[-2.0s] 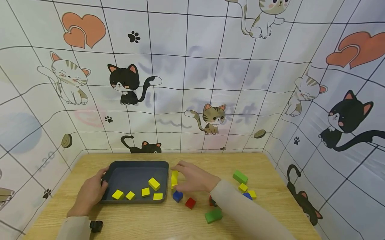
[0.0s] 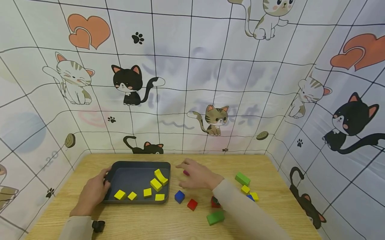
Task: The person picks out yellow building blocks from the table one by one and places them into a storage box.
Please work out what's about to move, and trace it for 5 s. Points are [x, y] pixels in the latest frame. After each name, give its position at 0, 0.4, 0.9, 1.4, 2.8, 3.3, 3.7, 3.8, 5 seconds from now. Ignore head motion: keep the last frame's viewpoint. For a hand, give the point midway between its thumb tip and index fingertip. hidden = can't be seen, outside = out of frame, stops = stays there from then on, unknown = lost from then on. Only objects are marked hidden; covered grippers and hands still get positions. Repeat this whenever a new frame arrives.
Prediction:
yellow cube block: hidden hidden [215, 185] [215, 186] [204, 181] [184, 175] [171, 171] [169, 171] [165, 170]
right hand: [180, 176] [197, 180] [210, 184] [212, 188] [202, 185] [184, 179] [171, 175] [169, 175] [164, 174]

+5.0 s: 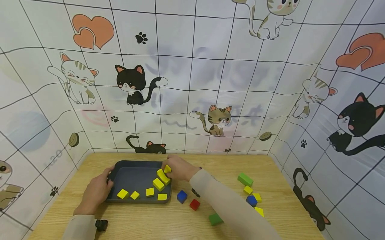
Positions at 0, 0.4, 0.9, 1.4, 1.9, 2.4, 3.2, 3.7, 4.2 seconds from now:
yellow cube block: [225, 194] [225, 194] [225, 194] [225, 194] [225, 194] [225, 194] [226, 193] [225, 191] [218, 187]
right hand: [167, 173] [167, 173] [171, 174] [186, 177] [205, 182] [225, 190] [227, 197] [225, 193] [217, 188]

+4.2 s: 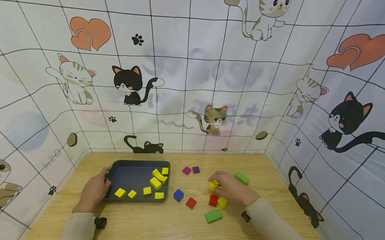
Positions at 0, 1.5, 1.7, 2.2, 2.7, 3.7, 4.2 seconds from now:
yellow cube block: [214, 185] [158, 175] [152, 176] [141, 179] stops
right hand: [213, 187] [159, 178] [152, 178] [141, 180] [146, 179] [206, 180] [223, 194]

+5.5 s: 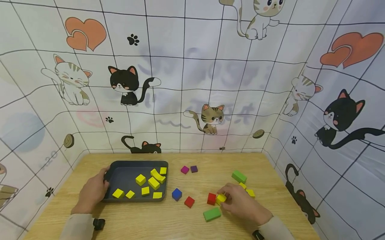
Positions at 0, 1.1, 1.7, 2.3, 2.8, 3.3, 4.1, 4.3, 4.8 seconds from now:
yellow cube block: [221, 199] [198, 182] [167, 173] [147, 169] [146, 171] stops
right hand: [221, 201] [198, 183] [168, 173] [148, 169] [146, 172] [155, 174] [177, 179] [186, 179] [214, 180]

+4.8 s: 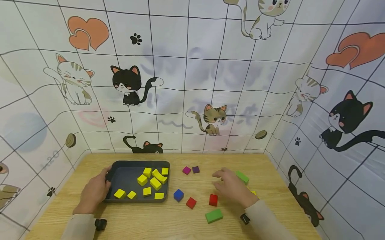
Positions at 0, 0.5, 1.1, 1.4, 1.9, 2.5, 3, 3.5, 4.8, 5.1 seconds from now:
yellow cube block: [244, 188] [244, 188] [243, 186] [243, 186] [240, 186] [235, 183] [225, 180] [201, 179] [163, 183] [161, 187]
right hand: [216, 181] [239, 186] [242, 187] [243, 187] [240, 188] [234, 185] [225, 182] [201, 181] [164, 186] [164, 187]

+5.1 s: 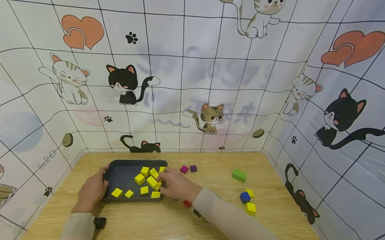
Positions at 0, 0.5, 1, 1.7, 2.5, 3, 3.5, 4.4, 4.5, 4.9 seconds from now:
yellow cube block: [250, 193] [250, 193] [250, 193] [250, 193] [250, 193] [250, 191] [242, 182] [183, 182] [178, 182] [161, 183]
right hand: [161, 186] [166, 185] [189, 186] [240, 189] [249, 194] [250, 192] [242, 184] [183, 184] [177, 184] [160, 185]

